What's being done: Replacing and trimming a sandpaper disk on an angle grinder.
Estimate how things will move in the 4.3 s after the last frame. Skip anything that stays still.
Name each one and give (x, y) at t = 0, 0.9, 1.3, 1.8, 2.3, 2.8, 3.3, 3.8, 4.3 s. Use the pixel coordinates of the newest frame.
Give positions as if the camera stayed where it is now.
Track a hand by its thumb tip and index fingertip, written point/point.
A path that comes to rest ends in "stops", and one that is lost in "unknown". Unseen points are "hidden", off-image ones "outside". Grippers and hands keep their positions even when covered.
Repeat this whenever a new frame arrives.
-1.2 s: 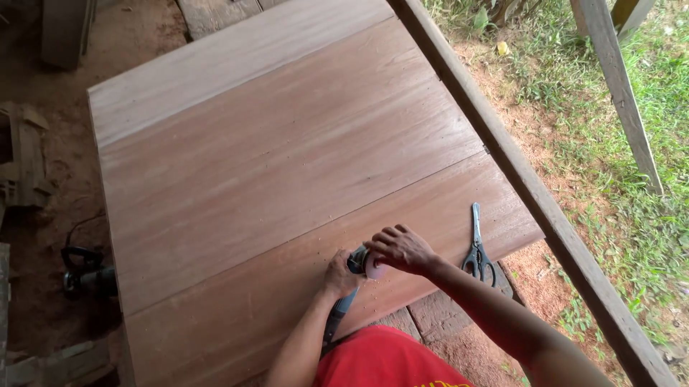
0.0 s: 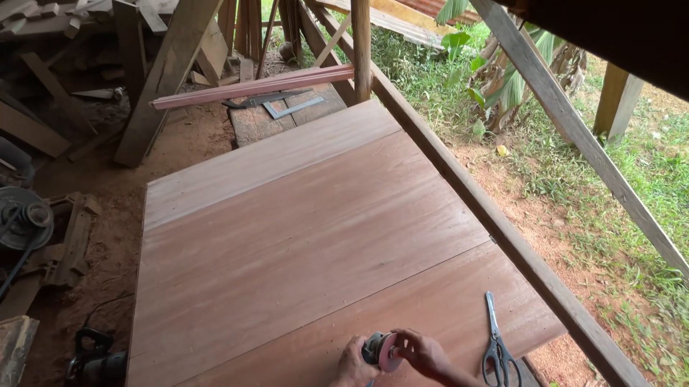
right hand: (391, 352)/(388, 337) (395, 353)/(388, 333) (393, 351)/(389, 347) (398, 343)/(394, 327) (385, 348)/(383, 320) (383, 312)/(382, 301) (365, 333)/(366, 314) (359, 354)/(361, 322) (368, 344)/(372, 312)

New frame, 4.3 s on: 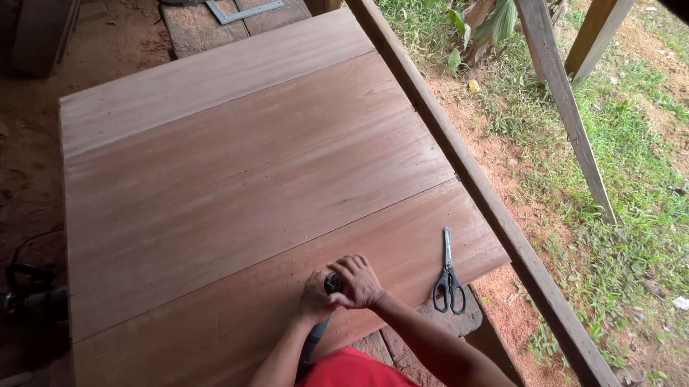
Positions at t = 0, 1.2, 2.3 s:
right hand: (333, 284)/(338, 254) (345, 261)/(348, 244) (336, 259)/(335, 254)

